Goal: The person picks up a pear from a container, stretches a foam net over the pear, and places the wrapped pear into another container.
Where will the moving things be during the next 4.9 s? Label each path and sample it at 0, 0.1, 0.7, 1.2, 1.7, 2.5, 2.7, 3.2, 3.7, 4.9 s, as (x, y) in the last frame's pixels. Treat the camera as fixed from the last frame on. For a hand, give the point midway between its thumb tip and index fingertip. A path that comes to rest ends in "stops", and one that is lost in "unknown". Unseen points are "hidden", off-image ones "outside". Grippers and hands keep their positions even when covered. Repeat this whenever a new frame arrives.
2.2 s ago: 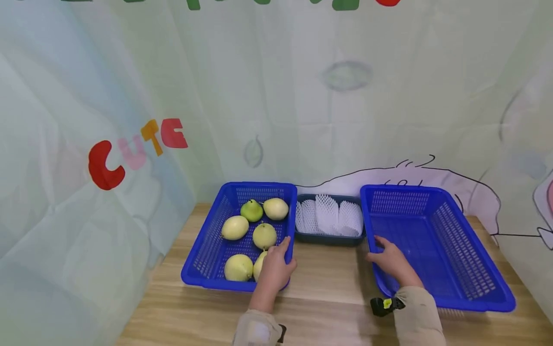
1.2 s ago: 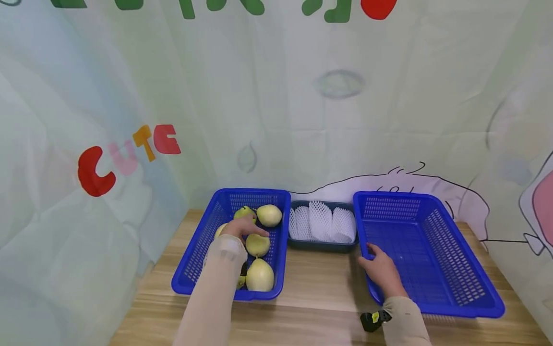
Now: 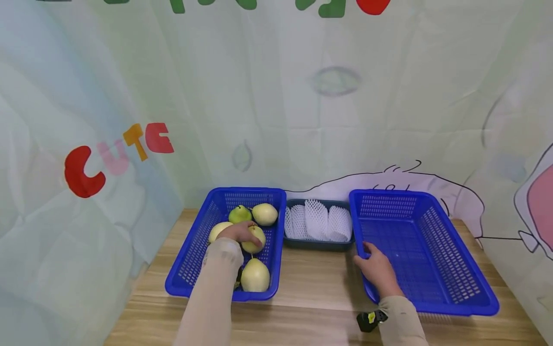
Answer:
yellow-green pear: (253, 239) (253, 235) (272, 211) (296, 203) (307, 200) (317, 211) (318, 213) (320, 228) (322, 241) (322, 262)
left hand: (249, 233) (249, 229) (267, 206) (289, 198) (299, 193) (306, 203) (307, 206) (309, 221) (311, 235) (311, 256)

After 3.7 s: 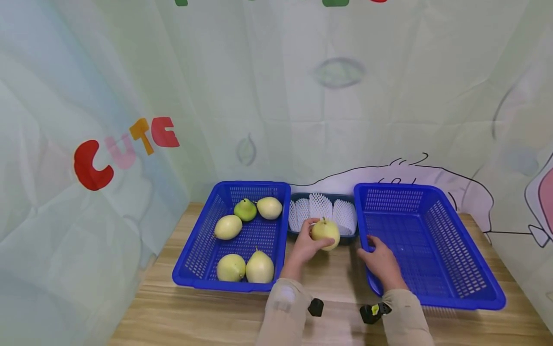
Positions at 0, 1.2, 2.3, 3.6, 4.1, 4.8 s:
yellow-green pear: (326, 235) (326, 255) stops
white foam net sleeve: (345, 217) (345, 217) (345, 217) (345, 217) (341, 217) (340, 199)
left hand: (315, 229) (315, 250) (314, 250) (282, 235) stops

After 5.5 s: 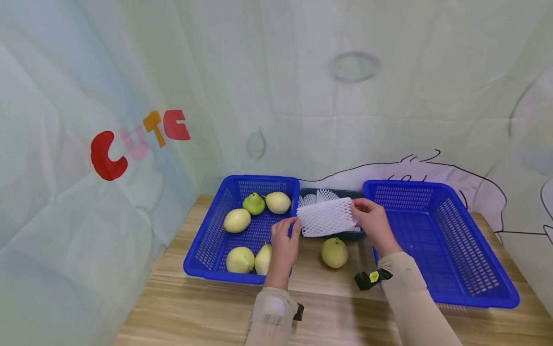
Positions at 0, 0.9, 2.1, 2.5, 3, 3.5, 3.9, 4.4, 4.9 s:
white foam net sleeve: (327, 217) (332, 232) (320, 218) (322, 213) (326, 206) (332, 217) (333, 239) (333, 245) (335, 250)
left hand: (288, 219) (295, 226) (296, 226) (287, 222) (288, 219) (297, 219) (307, 230) (308, 238) (307, 243)
right hand: (339, 205) (333, 219) (321, 225) (335, 219) (342, 211) (344, 210) (338, 231) (340, 240) (341, 245)

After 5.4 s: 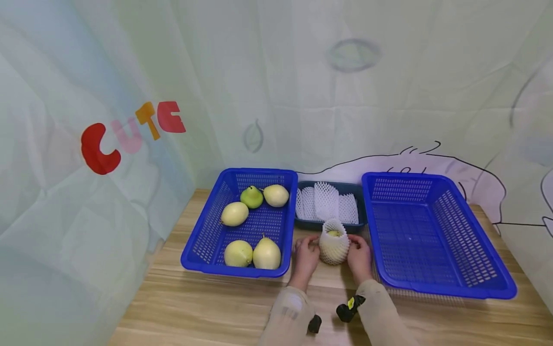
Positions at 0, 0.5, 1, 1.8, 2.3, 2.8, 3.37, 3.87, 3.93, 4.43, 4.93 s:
yellow-green pear: (334, 247) (334, 247) (330, 233) (354, 197) (398, 185) (388, 202) stops
white foam net sleeve: (334, 242) (334, 243) (329, 230) (359, 189) (403, 178) (390, 196) stops
left hand: (307, 241) (311, 242) (305, 227) (304, 213) (284, 229) stops
right hand: (339, 238) (339, 240) (334, 224) (344, 196) (387, 187) (379, 205) (377, 209) (388, 198) (383, 201) (359, 222) (360, 222)

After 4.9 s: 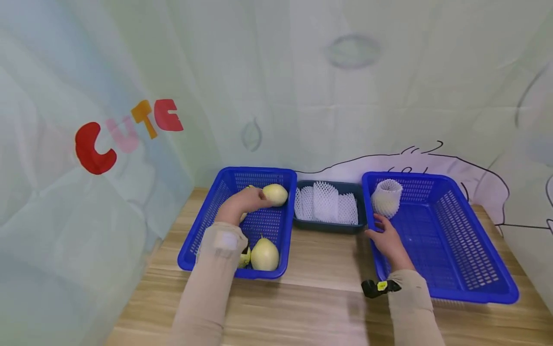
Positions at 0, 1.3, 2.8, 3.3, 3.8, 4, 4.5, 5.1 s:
pale yellow pear: (264, 256) (268, 226) (331, 211) (333, 227) (334, 245) stops
right hand: (359, 223) (359, 223) (359, 223) (359, 223) (359, 222) (359, 222) (359, 222) (344, 191)

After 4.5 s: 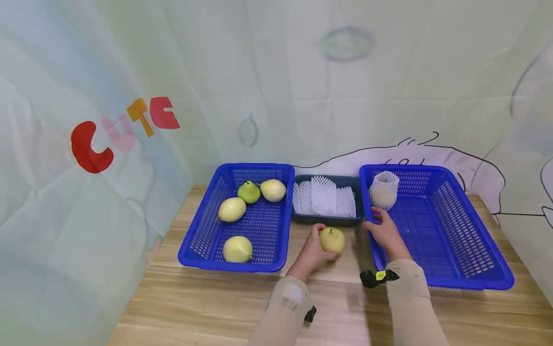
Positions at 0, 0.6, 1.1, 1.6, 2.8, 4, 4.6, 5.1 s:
white foam net sleeve: (323, 195) (323, 195) (320, 195) (320, 196) (320, 194) (328, 225) (329, 234) (330, 237)
left hand: (320, 238) (288, 225) (286, 226) (287, 226) (285, 205) (302, 222) (303, 231) (301, 233)
right hand: (357, 215) (341, 185) (317, 200) (326, 189) (342, 200) (335, 221) (336, 230) (338, 231)

